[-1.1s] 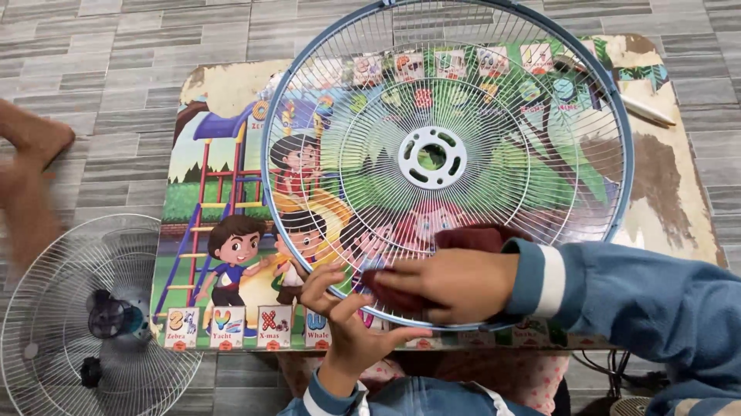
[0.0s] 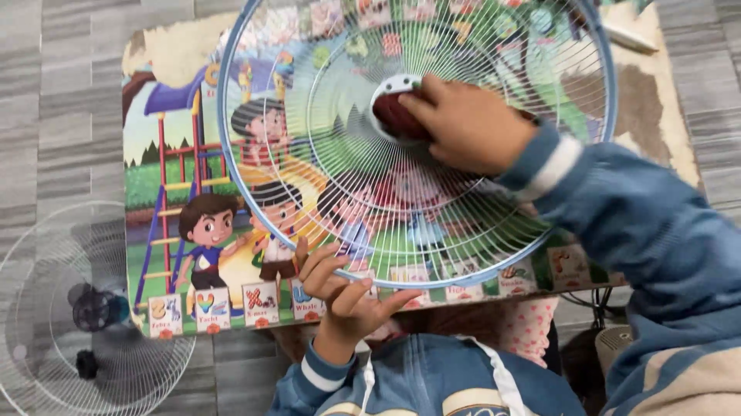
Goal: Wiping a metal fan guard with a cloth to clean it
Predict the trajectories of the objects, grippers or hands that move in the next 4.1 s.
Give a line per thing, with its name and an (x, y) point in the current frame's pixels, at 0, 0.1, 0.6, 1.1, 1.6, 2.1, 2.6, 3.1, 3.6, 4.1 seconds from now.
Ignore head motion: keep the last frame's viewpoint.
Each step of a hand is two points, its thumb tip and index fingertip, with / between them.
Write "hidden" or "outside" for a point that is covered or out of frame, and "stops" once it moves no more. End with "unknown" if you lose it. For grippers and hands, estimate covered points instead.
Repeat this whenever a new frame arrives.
blue-rimmed wire fan guard: (405, 107) (404, 109) (413, 112) (408, 117) (407, 119) (399, 123) (408, 127) (394, 135) (395, 134) (401, 140)
dark red cloth: (405, 118) (456, 117) (449, 215) (384, 275) (483, 120) (393, 147) (459, 276) (437, 204) (512, 91) (437, 240)
left hand: (420, 287)/(364, 282) (420, 286)/(365, 280) (415, 304)/(358, 287) (428, 302)/(364, 290) (404, 291)/(356, 297) (412, 336)/(385, 306) (423, 293)/(372, 280) (450, 308)/(409, 289) (414, 311)/(398, 296) (442, 324)/(414, 299)
right hand: (436, 132)/(406, 94) (421, 140)/(402, 100) (424, 207)/(385, 215) (401, 289)/(358, 273) (435, 168)/(405, 128) (416, 161)/(382, 124) (440, 284)/(393, 289) (393, 265)/(369, 232) (437, 94)/(435, 75) (433, 302)/(412, 300)

